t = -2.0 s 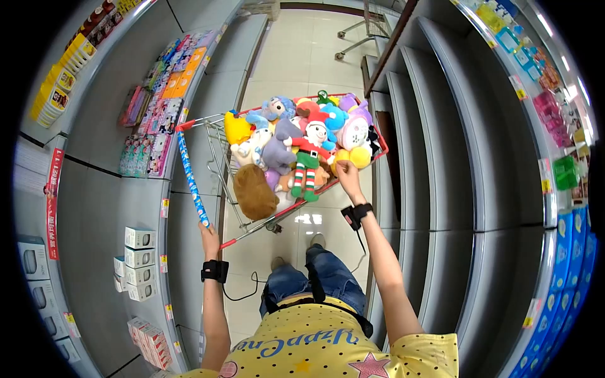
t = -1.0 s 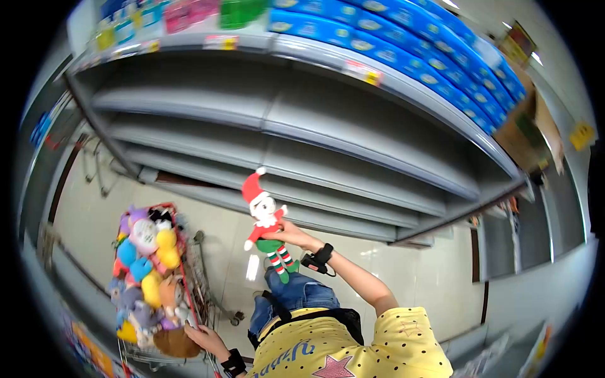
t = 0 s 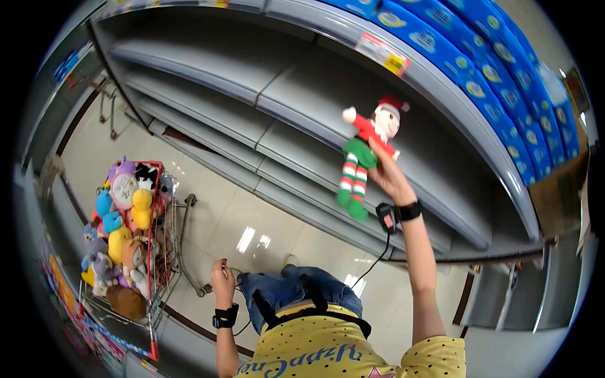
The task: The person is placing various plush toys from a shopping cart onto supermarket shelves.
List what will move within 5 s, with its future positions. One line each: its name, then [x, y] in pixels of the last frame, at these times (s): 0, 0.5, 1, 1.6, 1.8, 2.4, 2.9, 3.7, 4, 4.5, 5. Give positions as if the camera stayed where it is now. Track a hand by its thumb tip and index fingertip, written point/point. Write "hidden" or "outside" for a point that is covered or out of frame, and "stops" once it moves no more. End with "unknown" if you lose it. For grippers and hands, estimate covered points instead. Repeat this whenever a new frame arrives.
red and green elf plush: [367, 146] [334, 63] [329, 54] [330, 49] [328, 44] outside stops
yellow duck plush: [142, 208] [142, 208] [142, 208] [142, 208] [142, 208] [142, 208] [138, 219] [112, 164] [163, 96] [294, 6] [303, 10]
shopping cart with red trim: [128, 246] [128, 246] [128, 246] [128, 246] [128, 246] [125, 250] [129, 256] [105, 231] [105, 231] [120, 225] [125, 237]
left hand: [225, 264]/[224, 259] [215, 287]/[212, 282] [215, 281]/[212, 275] [191, 273]/[188, 267] [179, 276]/[177, 270] [157, 270]/[145, 263] [157, 274]/[155, 272] [128, 173]/[106, 168] [158, 126]/[144, 114] [174, 193]/[166, 187] [172, 202]/[169, 197]
right hand: [373, 148]/[364, 152] [334, 48]/[340, 44] [324, 39]/[331, 36] [331, 43]/[338, 43] [336, 47]/[343, 52] [155, 207]/[150, 197] [141, 212]/[140, 195] [118, 146]/[127, 153] [172, 108]/[176, 95] [298, 10]/[310, 3] [309, 5]/[316, 2]

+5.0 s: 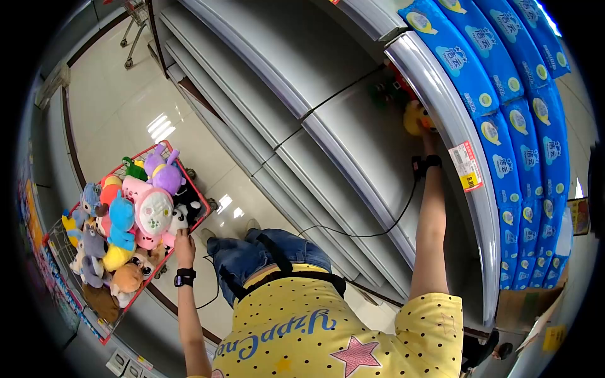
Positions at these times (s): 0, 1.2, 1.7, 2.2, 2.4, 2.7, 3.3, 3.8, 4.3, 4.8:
round pink and white plush: [154, 212] [155, 219] [201, 205] [445, 179] [443, 163] [439, 151] [437, 150] [428, 172] [396, 160] [357, 107]
blue plush with pink heart: [122, 221] [125, 213] [127, 215] [127, 215] [122, 219] [121, 228] [113, 229] [114, 220] [112, 192] [117, 218]
left hand: [189, 235]/[187, 228] [126, 235]/[106, 223] [129, 235]/[112, 220] [127, 233]/[114, 218] [125, 235]/[109, 222] [133, 243]/[117, 236] [123, 245]/[107, 237] [122, 235]/[107, 226] [119, 213]/[105, 201] [125, 237]/[108, 223]
right hand: [427, 121]/[433, 114] [158, 221]/[147, 193] [201, 214]/[215, 188] [460, 184]/[452, 181] [456, 173]/[449, 172] [455, 158]/[449, 156] [447, 159]/[446, 157] [444, 185]/[442, 180] [420, 173]/[412, 171] [390, 117]/[386, 112]

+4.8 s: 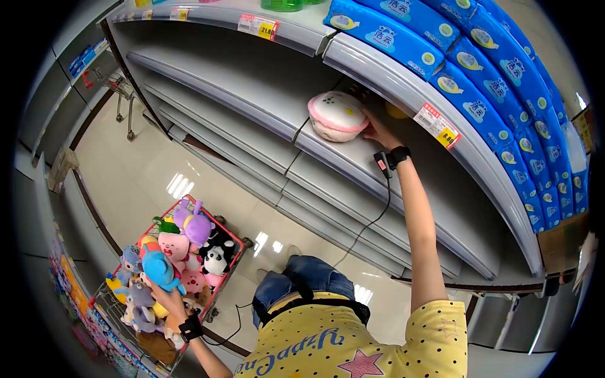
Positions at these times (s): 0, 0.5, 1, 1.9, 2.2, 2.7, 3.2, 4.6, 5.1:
red and green elf plush: [357, 92] [357, 92] [357, 92] [357, 92] [357, 92] [358, 77] [396, 107] [412, 179] [406, 166]
yellow duck plush: [396, 111] [394, 108] [397, 123] [382, 148] [379, 151] stops
blue plush with pink heart: [161, 270] [175, 276] [176, 277] [179, 263] [191, 268] [206, 280] [205, 288] [278, 269] [298, 264]
left hand: [171, 283]/[154, 274] [189, 289]/[171, 284] [189, 288]/[172, 285] [191, 276]/[175, 271] [202, 278]/[185, 275] [220, 292]/[201, 289] [219, 298]/[201, 294] [284, 283]/[270, 272] [302, 278]/[288, 266]
right hand: [363, 114]/[360, 112] [401, 101]/[409, 95] [401, 124]/[406, 116] [395, 167]/[402, 141] [422, 132]/[423, 112] [376, 80]/[376, 65] [417, 117]/[419, 102] [424, 169]/[418, 160] [427, 164]/[419, 161]

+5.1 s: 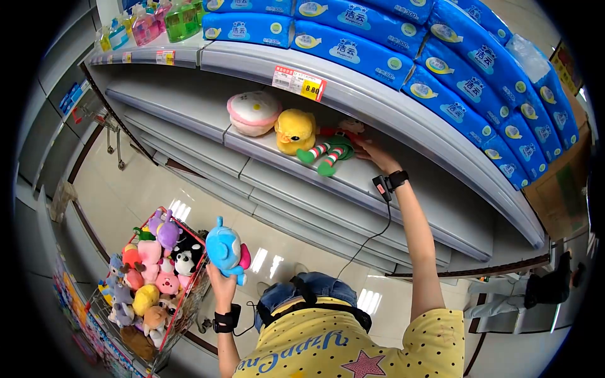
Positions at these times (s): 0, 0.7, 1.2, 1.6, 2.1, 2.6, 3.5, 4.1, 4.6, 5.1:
blue plush with pink heart: [227, 250] [312, 221] [389, 164] [373, 154] [373, 157] [374, 149] [368, 158] stops
left hand: [237, 266]/[221, 254] [301, 246]/[302, 221] [305, 212]/[309, 196] [214, 257]/[213, 250] [194, 271]/[191, 265] [200, 264]/[197, 259] [167, 293]/[164, 289] [140, 268]/[133, 265] [122, 281]/[111, 272] [120, 306]/[109, 305]
right hand: [356, 134]/[351, 136] [324, 248]/[318, 213] [383, 170]/[388, 160] [366, 167]/[372, 157] [388, 179]/[399, 162] [371, 158]/[375, 145] [375, 217]/[381, 221] [230, 249]/[237, 254] [199, 266]/[203, 265] [177, 275]/[179, 274]

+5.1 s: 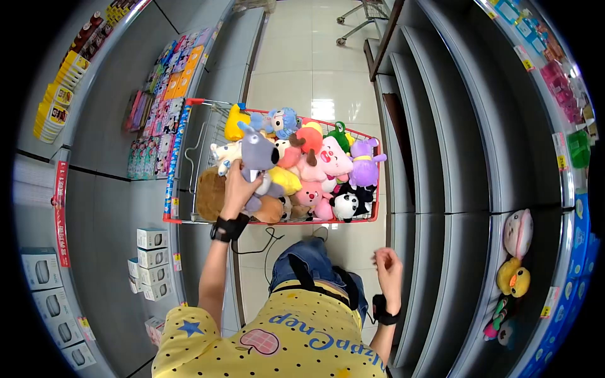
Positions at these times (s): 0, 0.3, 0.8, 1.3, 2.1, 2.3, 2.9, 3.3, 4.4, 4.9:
gray bear plush: [257, 163] [329, 211] [392, 264] [416, 258] [472, 371] [486, 371] [488, 358] [489, 362] outside outside
cream elephant plush with blue ears: [227, 154] [227, 154] [218, 160] [223, 153] hidden hidden [358, 215] [410, 293] outside outside
left hand: [258, 175]/[245, 159] [325, 227]/[318, 198] [286, 178]/[284, 165] [235, 157]/[231, 145] [268, 160]/[259, 144] [282, 168]/[271, 150] [366, 252]/[361, 233] [418, 319]/[425, 305] outside outside
right hand: [381, 257]/[381, 256] [360, 252]/[373, 226] [389, 279]/[390, 266] [406, 271]/[412, 258] [468, 374]/[464, 371] [481, 373]/[480, 370] [480, 360]/[489, 355] [480, 367]/[492, 362] outside outside

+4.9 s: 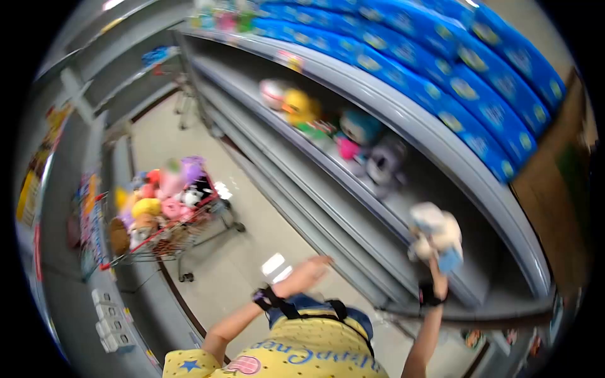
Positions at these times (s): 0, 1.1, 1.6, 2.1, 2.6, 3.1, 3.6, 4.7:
cream elephant plush with blue ears: [435, 236] [431, 203] [428, 204] [430, 215] stops
tan and white plush: [144, 225] [144, 225] [144, 225] [144, 225] [144, 225] [144, 225] [144, 225] [226, 285]
shopping cart with red trim: [159, 213] [159, 213] [159, 213] [159, 213] [171, 218] [169, 219] [180, 244] [203, 262]
left hand: [337, 278]/[343, 269] [301, 287]/[303, 278] [301, 281]/[303, 273] [207, 264]/[204, 257] [173, 235]/[172, 231] [178, 235]/[178, 235] [201, 259]/[200, 258] [247, 283]/[244, 275]
right hand: [433, 276]/[439, 268] [430, 214]/[430, 211] [432, 221]/[446, 204] [393, 261]/[397, 251] [256, 241]/[256, 238] [259, 246]/[259, 243] [296, 277]/[296, 274] [229, 288]/[215, 273]

